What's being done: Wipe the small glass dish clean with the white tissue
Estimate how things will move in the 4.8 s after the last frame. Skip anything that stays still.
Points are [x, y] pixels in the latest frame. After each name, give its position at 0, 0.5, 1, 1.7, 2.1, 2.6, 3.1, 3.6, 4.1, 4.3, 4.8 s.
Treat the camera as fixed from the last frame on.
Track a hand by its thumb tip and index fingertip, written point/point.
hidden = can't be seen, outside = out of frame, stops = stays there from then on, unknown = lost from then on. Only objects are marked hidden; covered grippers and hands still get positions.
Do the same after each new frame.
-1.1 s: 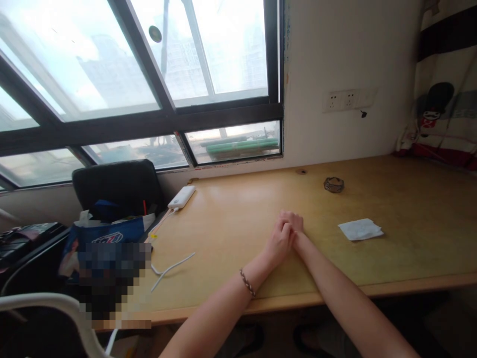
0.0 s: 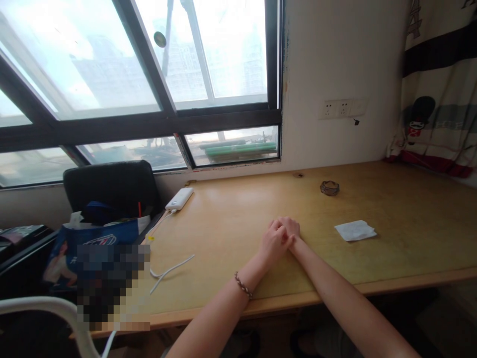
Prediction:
white tissue: [356, 231] [356, 231] [356, 231] [356, 231] [356, 231] [356, 231] [357, 230] [264, 213] [249, 220] [249, 225] [249, 226]
left hand: [292, 237]/[289, 238] [288, 235]/[284, 239] [264, 217]/[267, 223] [270, 218]/[273, 227] [270, 218]/[273, 227] [269, 219]/[271, 226] [268, 219]/[270, 225] [261, 216]/[262, 220] [320, 198]/[321, 197] [337, 197]/[341, 186] [334, 193]/[335, 192]
right hand: [279, 223]/[279, 229] [277, 223]/[280, 228] [268, 218]/[271, 230] [268, 216]/[269, 232] [269, 216]/[267, 231] [273, 215]/[272, 223] [311, 220]/[328, 215] [265, 222]/[264, 220] [249, 240]/[251, 231] [247, 242]/[252, 236] [249, 241]/[255, 237]

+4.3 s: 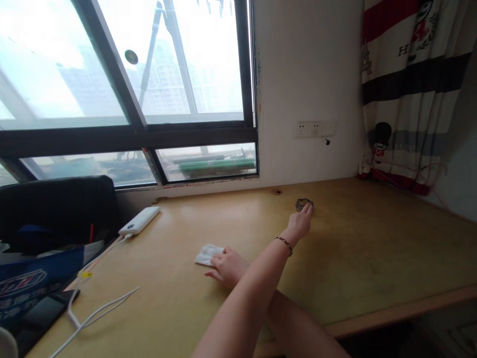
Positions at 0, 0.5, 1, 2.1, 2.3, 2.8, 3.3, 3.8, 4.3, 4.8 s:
small glass dish: [304, 206] [303, 208] [216, 203] [176, 222] stops
white tissue: [209, 256] [209, 257] [214, 260] [217, 262] [204, 264] [158, 265] [154, 268] stops
left hand: [309, 218]/[313, 206] [307, 214]/[309, 212] [219, 209]/[223, 205] [210, 247]/[212, 237] [209, 292]/[215, 269] [171, 279]/[175, 261] [238, 235]/[248, 244] [239, 242]/[244, 250] stops
right hand: [204, 278]/[214, 268] [206, 278]/[217, 269] [208, 279]/[215, 276] [227, 248]/[224, 248] [243, 235]/[242, 240] [247, 235]/[245, 240] [239, 237]/[230, 248] [235, 241]/[229, 255] stops

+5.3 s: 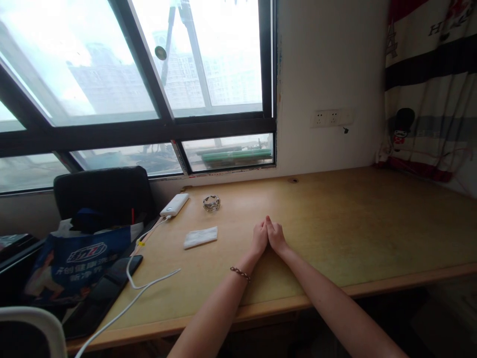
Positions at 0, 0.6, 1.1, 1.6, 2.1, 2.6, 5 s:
white tissue: [200, 238] [200, 238] [200, 238] [266, 219] [263, 213] [266, 210] [272, 217]
left hand: [269, 221]/[272, 229] [269, 220]/[272, 230] [239, 217]/[228, 214] [266, 228]/[267, 218] [262, 220]/[263, 222] [267, 218]/[269, 219] unknown
right hand: [268, 218]/[262, 231] [267, 218]/[263, 232] [276, 213]/[272, 228] [282, 210]/[276, 223] [276, 212]/[275, 220] [272, 215]/[269, 215] [282, 209]/[277, 209]

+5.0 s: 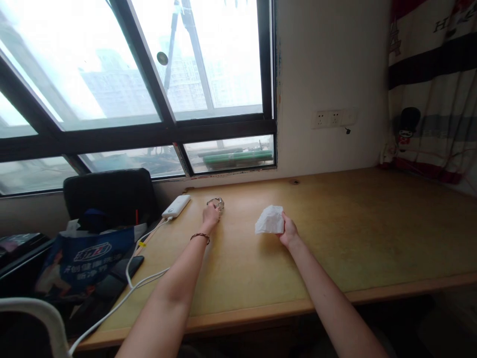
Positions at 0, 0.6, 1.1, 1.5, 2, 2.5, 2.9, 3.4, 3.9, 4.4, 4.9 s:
small glass dish: hidden [257, 213] [262, 218] [259, 224] [252, 220] [261, 221] [263, 223] [259, 226] [256, 231] [257, 221] [256, 226]
white tissue: [270, 221] [268, 226] [272, 225] [271, 223] [262, 227] [270, 225] [272, 228] [271, 226] [266, 233] [269, 230] [265, 232]
right hand: [281, 212]/[276, 212] [268, 223]/[269, 215] [272, 220]/[273, 216] [274, 216]/[271, 219] [265, 223]/[261, 222] [270, 220]/[267, 224] [268, 222]/[268, 224] [269, 221]/[271, 225] [266, 225]/[266, 226] [270, 218]/[268, 228] [266, 222]/[267, 227]

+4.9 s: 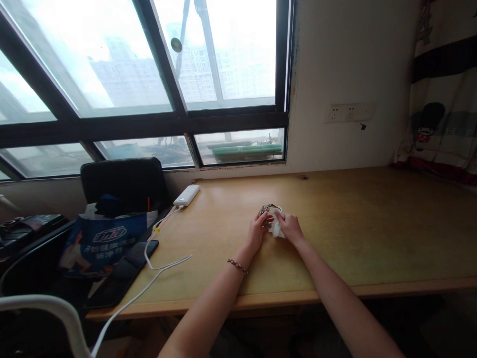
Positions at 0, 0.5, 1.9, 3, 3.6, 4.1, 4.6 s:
white tissue: [276, 224] [277, 226] [277, 228] [286, 219] [282, 221] [282, 218] [280, 223]
left hand: [268, 214]/[271, 211] [267, 213]/[275, 215] [269, 215]/[275, 218] [274, 217]/[276, 211] [276, 222]/[272, 212] [278, 225]/[274, 212] [271, 216]/[267, 214]
right hand: [276, 214]/[277, 219] [277, 214]/[277, 217] [275, 215]/[277, 222] [285, 212]/[283, 210] [281, 212]/[279, 211] [285, 215]/[282, 210] [274, 216]/[270, 215]

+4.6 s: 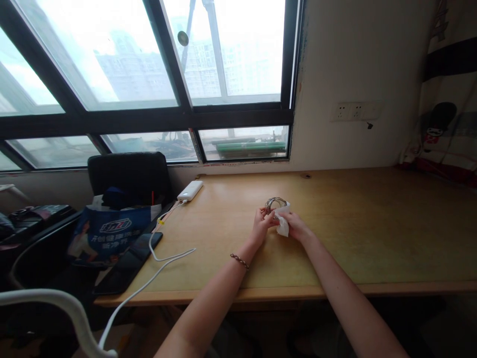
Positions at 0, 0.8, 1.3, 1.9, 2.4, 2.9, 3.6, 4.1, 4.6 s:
small glass dish: [275, 208] [272, 209] [266, 208] [271, 212] [269, 207] [284, 200] [288, 208] [287, 213] [278, 219]
white tissue: [282, 220] [276, 214] [274, 226] [269, 226] [271, 227] [276, 216] [272, 210] [283, 205] [277, 207]
left hand: [274, 213]/[270, 210] [269, 210]/[266, 210] [267, 211]/[261, 209] [264, 209]/[265, 215] [271, 213]/[265, 204] [273, 210]/[274, 208] [276, 217]/[274, 211] [288, 222]/[294, 211] [271, 208]/[278, 209]
right hand: [277, 212]/[273, 211] [283, 218]/[276, 211] [268, 222]/[267, 215] [265, 224]/[267, 211] [272, 215]/[267, 210] [294, 202]/[288, 200] [297, 202]/[292, 203] [293, 203]/[284, 204] [286, 208]/[283, 213]

